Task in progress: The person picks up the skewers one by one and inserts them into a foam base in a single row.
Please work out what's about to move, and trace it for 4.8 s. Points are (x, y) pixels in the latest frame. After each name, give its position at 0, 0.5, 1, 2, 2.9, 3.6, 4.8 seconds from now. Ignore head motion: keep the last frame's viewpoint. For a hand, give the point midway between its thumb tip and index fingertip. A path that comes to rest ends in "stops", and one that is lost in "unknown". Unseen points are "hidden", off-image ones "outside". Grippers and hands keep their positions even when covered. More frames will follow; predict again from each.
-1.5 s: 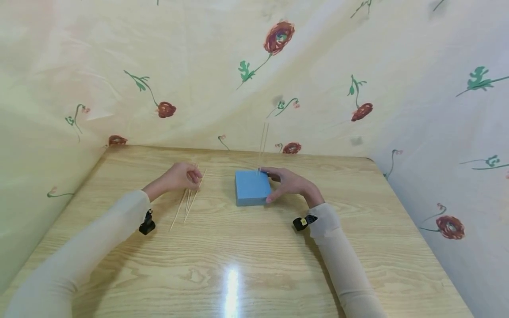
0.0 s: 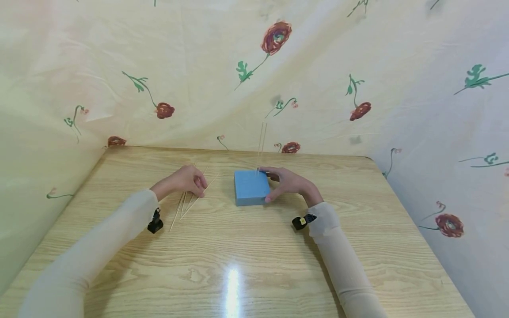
thin wooden skewer: (199, 198) (201, 199) (205, 198) (204, 198) (203, 199) (206, 197) (215, 175)
left hand: (213, 192) (211, 197) (212, 199) (212, 199) (211, 198) (210, 201) (225, 175)

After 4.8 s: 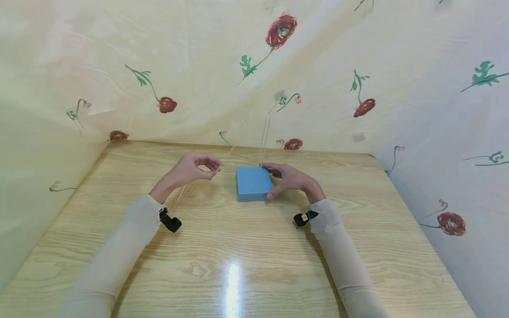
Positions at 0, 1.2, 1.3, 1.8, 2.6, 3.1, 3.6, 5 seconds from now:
thin wooden skewer: (218, 170) (244, 140) (245, 140) (251, 142) stops
left hand: (227, 170) (253, 146) (255, 145) (260, 145) stops

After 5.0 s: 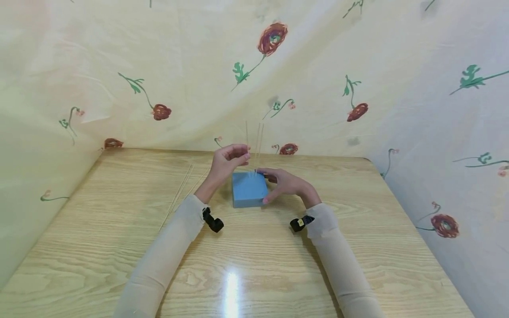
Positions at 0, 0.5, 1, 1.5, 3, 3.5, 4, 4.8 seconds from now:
left hand: (257, 152) (259, 154) (260, 154) (261, 155) (241, 136) (229, 143) (214, 168) (204, 184)

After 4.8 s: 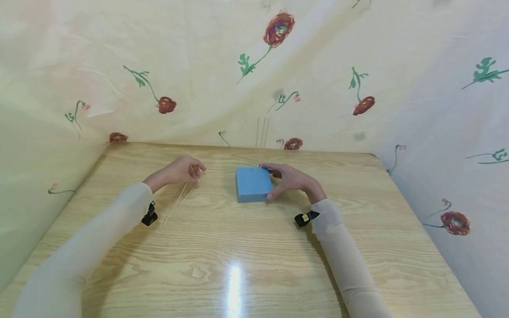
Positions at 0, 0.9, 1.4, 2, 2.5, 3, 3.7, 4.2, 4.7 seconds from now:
thin wooden skewer: (191, 187) (192, 189) (204, 190) (207, 188) (208, 188) (207, 189) (208, 188) (210, 173) (213, 167)
left hand: (210, 178) (208, 186) (213, 191) (214, 190) (214, 189) (214, 189) (215, 188) (217, 173) (227, 157)

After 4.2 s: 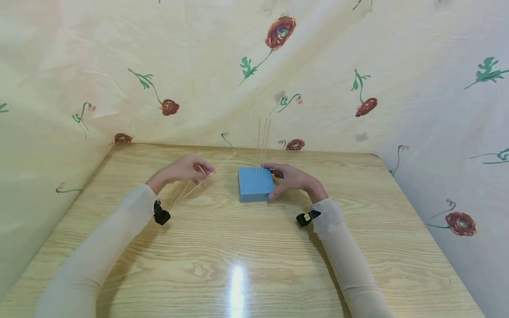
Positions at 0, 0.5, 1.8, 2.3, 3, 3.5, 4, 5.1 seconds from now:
thin wooden skewer: (211, 174) (213, 168) (247, 136) (250, 142) (252, 143) (253, 143) stops
left hand: (218, 174) (228, 159) (256, 144) (261, 150) (262, 149) stops

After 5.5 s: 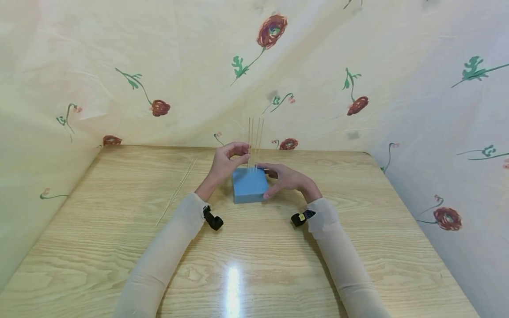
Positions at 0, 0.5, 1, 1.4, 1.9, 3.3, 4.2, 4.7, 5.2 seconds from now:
left hand: (257, 152) (257, 151) (257, 151) (257, 152) (257, 152) (249, 144) (225, 142) (212, 157) (199, 170)

